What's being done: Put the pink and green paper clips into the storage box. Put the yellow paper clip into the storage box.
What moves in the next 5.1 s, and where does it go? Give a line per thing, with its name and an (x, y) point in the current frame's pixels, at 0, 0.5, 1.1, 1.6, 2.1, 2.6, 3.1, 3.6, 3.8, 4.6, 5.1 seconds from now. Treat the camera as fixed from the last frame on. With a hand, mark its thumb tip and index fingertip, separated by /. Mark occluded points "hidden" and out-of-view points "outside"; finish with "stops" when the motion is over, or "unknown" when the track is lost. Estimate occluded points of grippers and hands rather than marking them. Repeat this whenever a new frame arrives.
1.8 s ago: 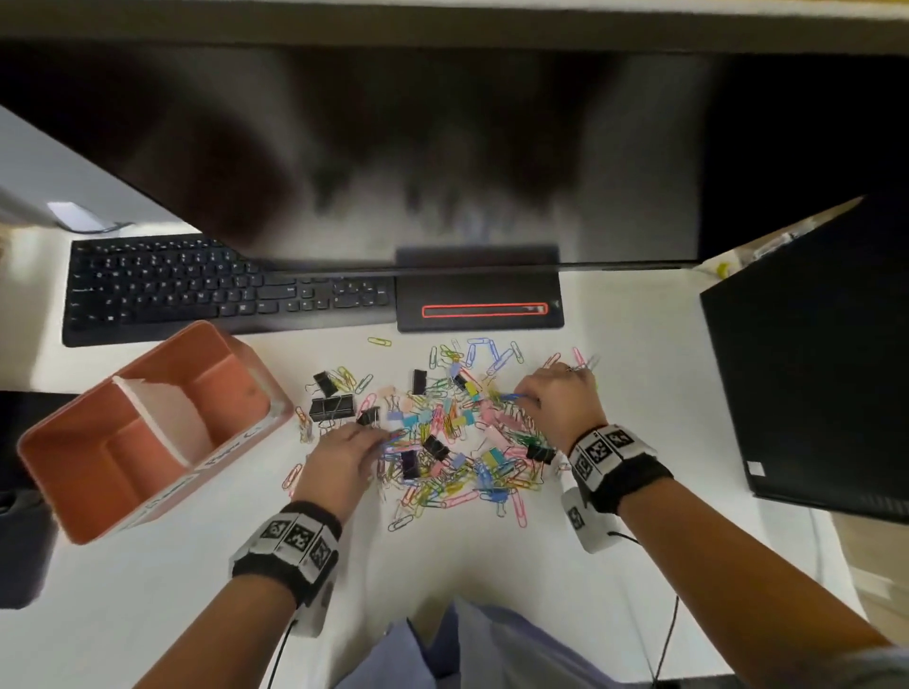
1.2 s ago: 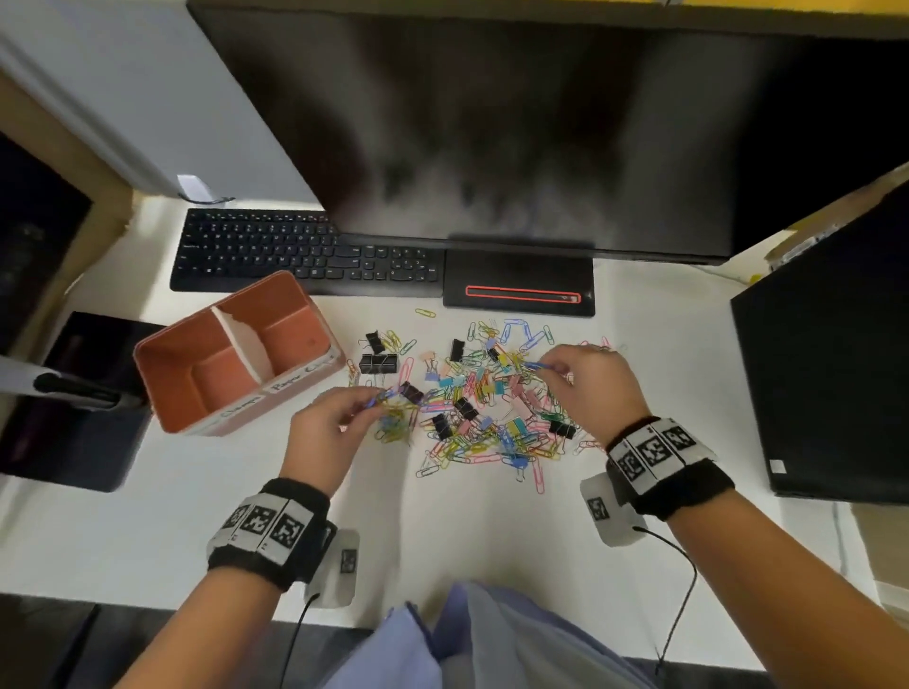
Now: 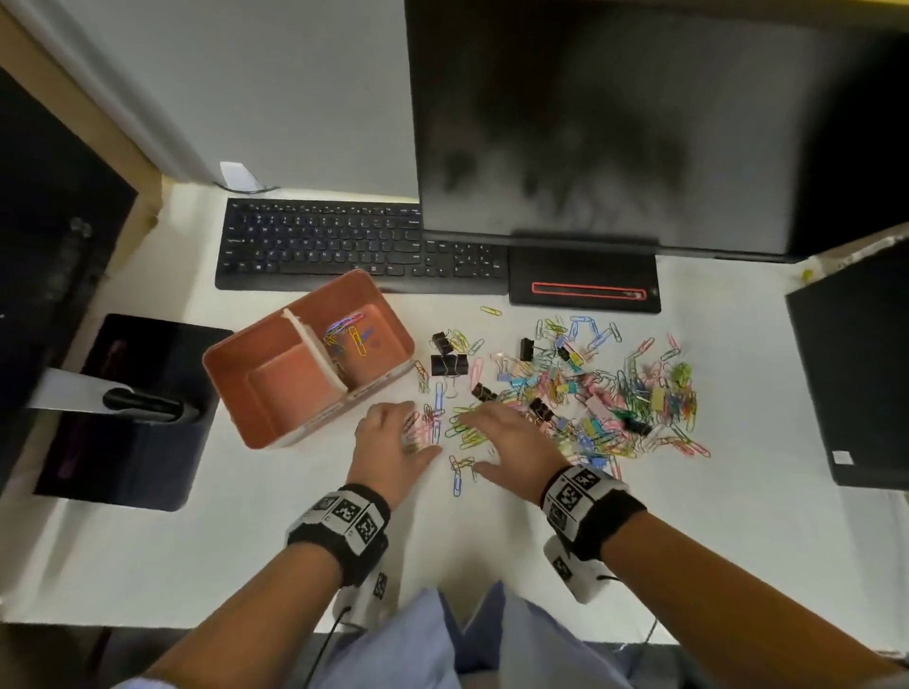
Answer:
pink paper clips: (420, 425) (430, 419) (373, 351) (359, 352) (346, 353) (346, 353) (346, 353) (346, 353) (346, 353) hidden hidden
green paper clip: (457, 428) (462, 425) (425, 353) hidden hidden hidden hidden hidden hidden hidden hidden
yellow paper clip: hidden hidden hidden hidden hidden hidden hidden hidden (477, 369) (400, 308) hidden
pale blue paper clips: hidden hidden hidden hidden hidden hidden hidden (443, 396) (437, 399) (354, 326) hidden
left hand: (440, 449)/(415, 408) (424, 425)/(428, 420) (379, 362)/(378, 355) (384, 361)/(381, 354) (461, 415)/(425, 364) (436, 403)/(435, 378) (441, 402)/(433, 378) (446, 406)/(435, 385) (444, 405)/(432, 395) (370, 338)/(354, 333) (408, 448)/(414, 427)
right hand: (474, 466)/(460, 416) (474, 426)/(473, 421) (438, 354)/(433, 353) (464, 310)/(458, 304) (492, 331)/(482, 305) (481, 379)/(459, 348) (489, 366)/(476, 351) (486, 377)/(487, 370) (490, 376)/(487, 372) (407, 315)/(407, 314) (470, 442)/(459, 428)

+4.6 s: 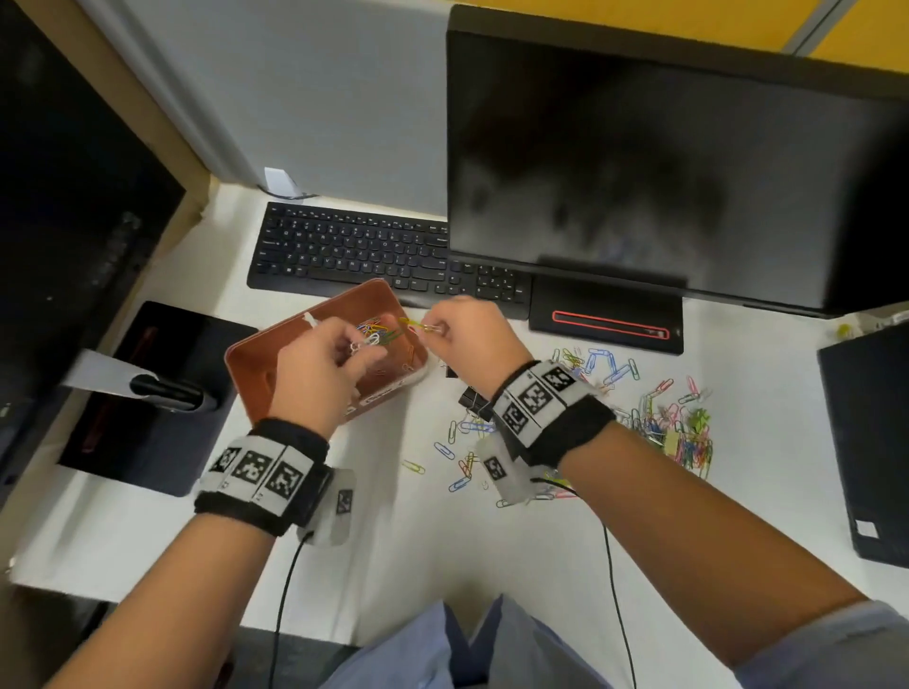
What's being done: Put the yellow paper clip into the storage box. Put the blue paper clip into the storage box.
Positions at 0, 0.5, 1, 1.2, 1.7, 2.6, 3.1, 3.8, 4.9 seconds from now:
yellow paper clip: (412, 466) (412, 466) (419, 469) (430, 467) (447, 454) (478, 429) hidden hidden hidden
left hand: (384, 353)/(369, 346) (410, 464)/(418, 444) (408, 469)/(413, 469) (418, 465)/(421, 468) (479, 498)/(479, 433) (460, 437)/(461, 436) (368, 358)/(359, 318) (475, 446)/(468, 433) (479, 426)/(476, 424)
right hand: (422, 333)/(423, 332) (472, 465)/(463, 449) (489, 463)/(481, 414) (494, 453)/(485, 427) (502, 482)/(498, 428) (516, 413)/(516, 414) (382, 330)/(384, 304) (451, 366)/(465, 358) (456, 360)/(458, 361)

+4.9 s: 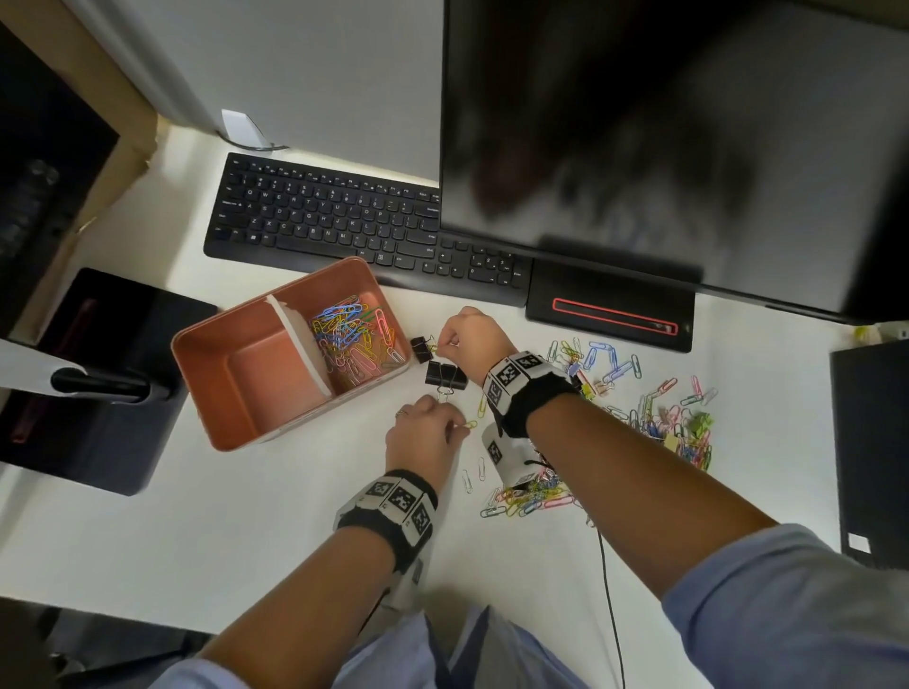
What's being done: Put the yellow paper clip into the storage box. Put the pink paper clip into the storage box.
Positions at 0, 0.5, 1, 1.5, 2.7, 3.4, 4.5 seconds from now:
yellow paper clip: hidden (482, 372) (484, 414) (484, 421) hidden (390, 344) hidden
yellow paper clip: (470, 423) (470, 433) (453, 453) (435, 474) hidden (339, 322) hidden
left hand: (466, 425)/(462, 422) (462, 429)/(463, 430) (414, 473)/(417, 456) (424, 472)/(428, 474) (499, 472)/(501, 468) (344, 339)/(341, 332) (515, 474)/(517, 444)
right hand: (443, 351)/(446, 351) (496, 374)/(486, 374) (497, 408)/(478, 410) (490, 414)/(487, 414) (562, 481)/(560, 470) (403, 354)/(402, 344) (585, 498)/(576, 478)

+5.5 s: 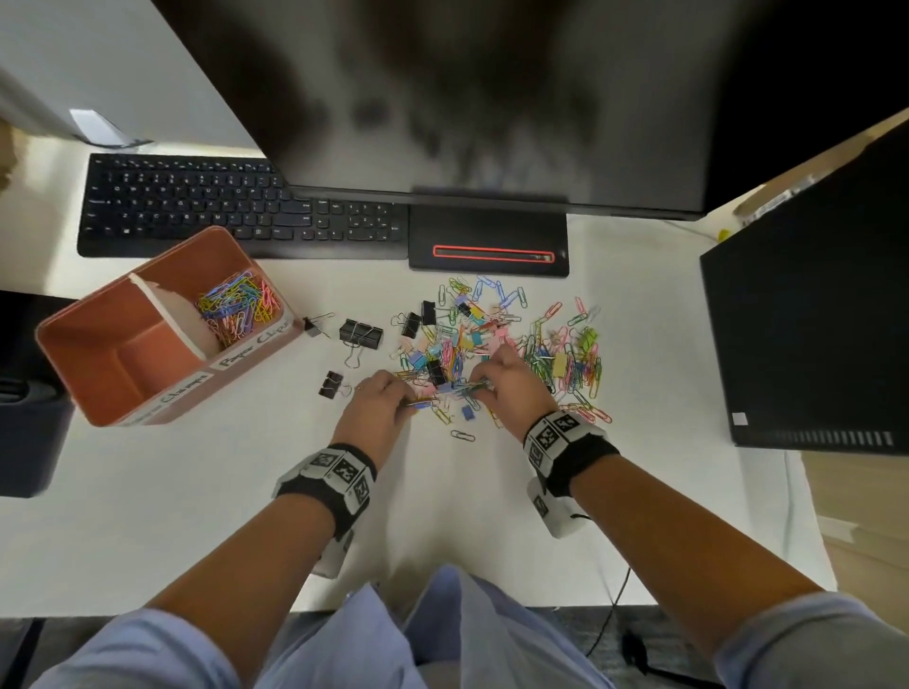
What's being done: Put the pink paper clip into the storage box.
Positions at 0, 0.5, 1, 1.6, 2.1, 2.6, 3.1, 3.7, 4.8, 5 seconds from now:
small bunch of colored paper clips: (420, 403) (408, 389) (309, 332) hidden hidden hidden hidden hidden hidden hidden
green paper clip: (472, 385) (486, 367) (402, 316) hidden hidden hidden hidden hidden hidden hidden
yellow paper clips: hidden hidden hidden hidden hidden hidden hidden hidden (451, 373) (335, 321)
left hand: (413, 413)/(410, 401) (402, 400)/(398, 393) (310, 347)/(301, 348) (229, 334)/(220, 314) (302, 457)/(265, 444) (277, 466)/(270, 456) (308, 463)/(306, 463) (398, 416)/(399, 411) (365, 388)/(364, 382) (274, 329)/(264, 328)
right hand: (474, 391)/(477, 380) (479, 372)/(483, 370) (397, 322)/(399, 318) (301, 315)/(303, 302) (517, 563)/(540, 533) (524, 516)/(544, 507) (506, 470)/(506, 436) (483, 421)/(476, 392) (470, 380)/(468, 372) (361, 331)/(358, 324)

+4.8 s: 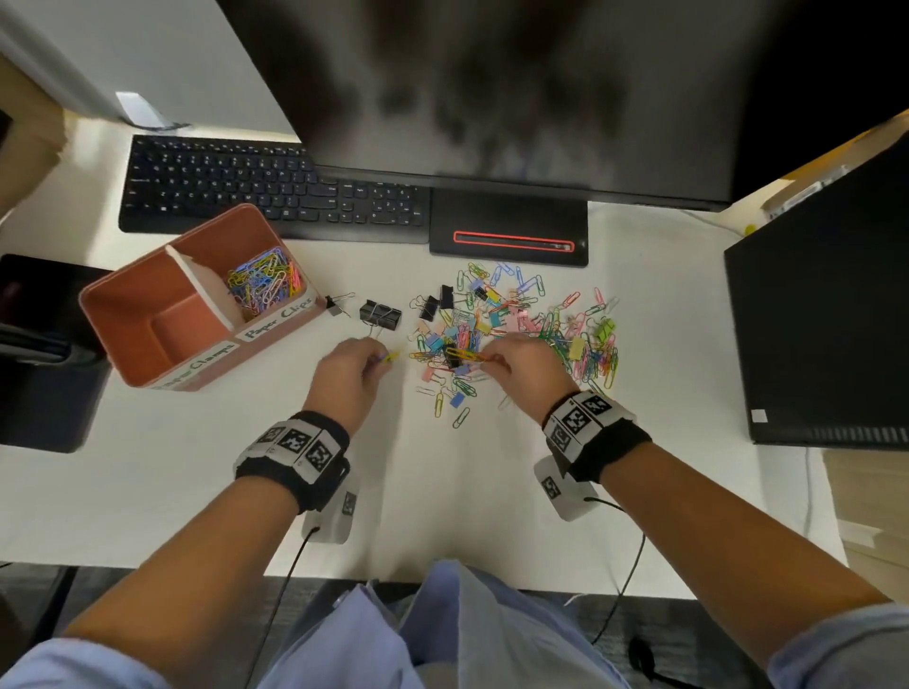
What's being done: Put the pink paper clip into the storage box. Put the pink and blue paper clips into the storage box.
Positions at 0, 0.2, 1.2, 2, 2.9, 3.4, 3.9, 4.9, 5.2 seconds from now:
yellow paper clips: (466, 355) (356, 296) hidden hidden hidden hidden hidden hidden hidden
pink paper clip: hidden hidden hidden hidden (496, 359) (481, 371) (477, 369) hidden hidden
left hand: (382, 365)/(381, 359) (297, 301)/(289, 300) (417, 369)/(422, 345) (413, 357)/(411, 333) (395, 355)/(400, 352) (401, 377)/(397, 359) (388, 368)/(397, 361) (209, 267)/(222, 240) (342, 314)/(349, 300)
right hand: (485, 362)/(483, 355) (381, 306)/(378, 301) (475, 415)/(475, 364) (490, 386)/(485, 368) (506, 364)/(500, 356) (491, 373)/(487, 371) (481, 368)/(484, 371) (255, 253)/(242, 228) (453, 351)/(448, 340)

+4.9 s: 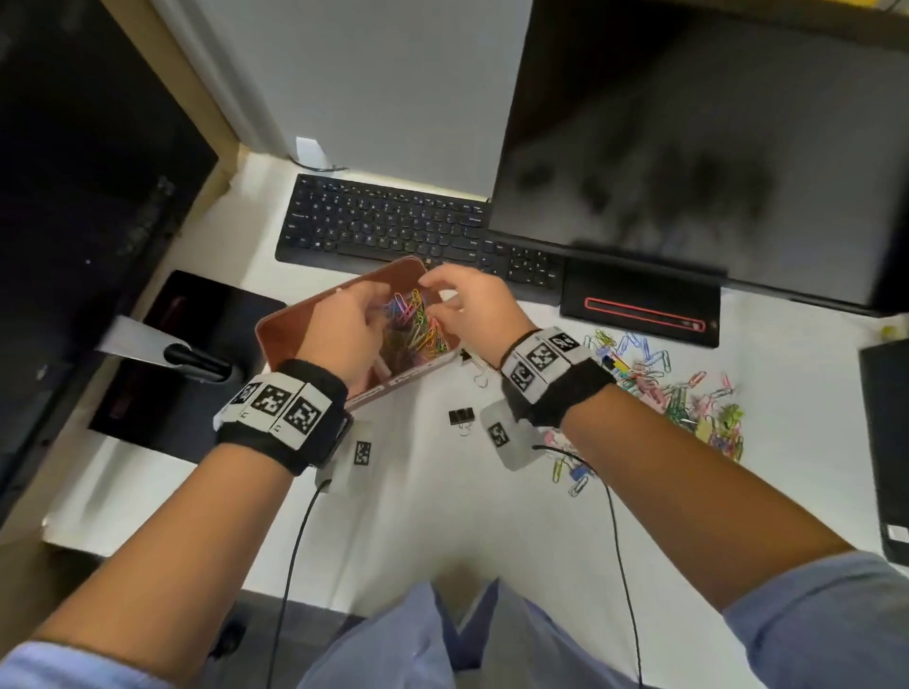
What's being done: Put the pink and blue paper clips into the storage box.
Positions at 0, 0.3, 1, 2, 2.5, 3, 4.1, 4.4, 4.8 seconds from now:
small black binder clip: (572, 421) (572, 421) (551, 400) (484, 401) stops
pink paper clip: hidden hidden (571, 428) (567, 422) (552, 405) (548, 401) (541, 408) (552, 442) (553, 441)
pink and blue paper clips: hidden hidden hidden (605, 436) (601, 442) (608, 445) (604, 457) (598, 462) (591, 453)
left hand: (381, 316)/(395, 291) (500, 378)/(507, 365) (568, 414)/(562, 410) (559, 423)/(564, 421) (545, 408)/(546, 403) (541, 406)/(546, 395) (533, 407)/(529, 404) (546, 448)/(544, 442) (550, 449)/(544, 450)
right hand: (431, 311)/(421, 286) (594, 425)/(587, 412) (618, 466)/(608, 422) (618, 444)/(612, 433) (616, 435)/(613, 436) (622, 444)/(618, 444) (613, 458)/(612, 458) (601, 468)/(600, 464) (594, 456)/(593, 448)

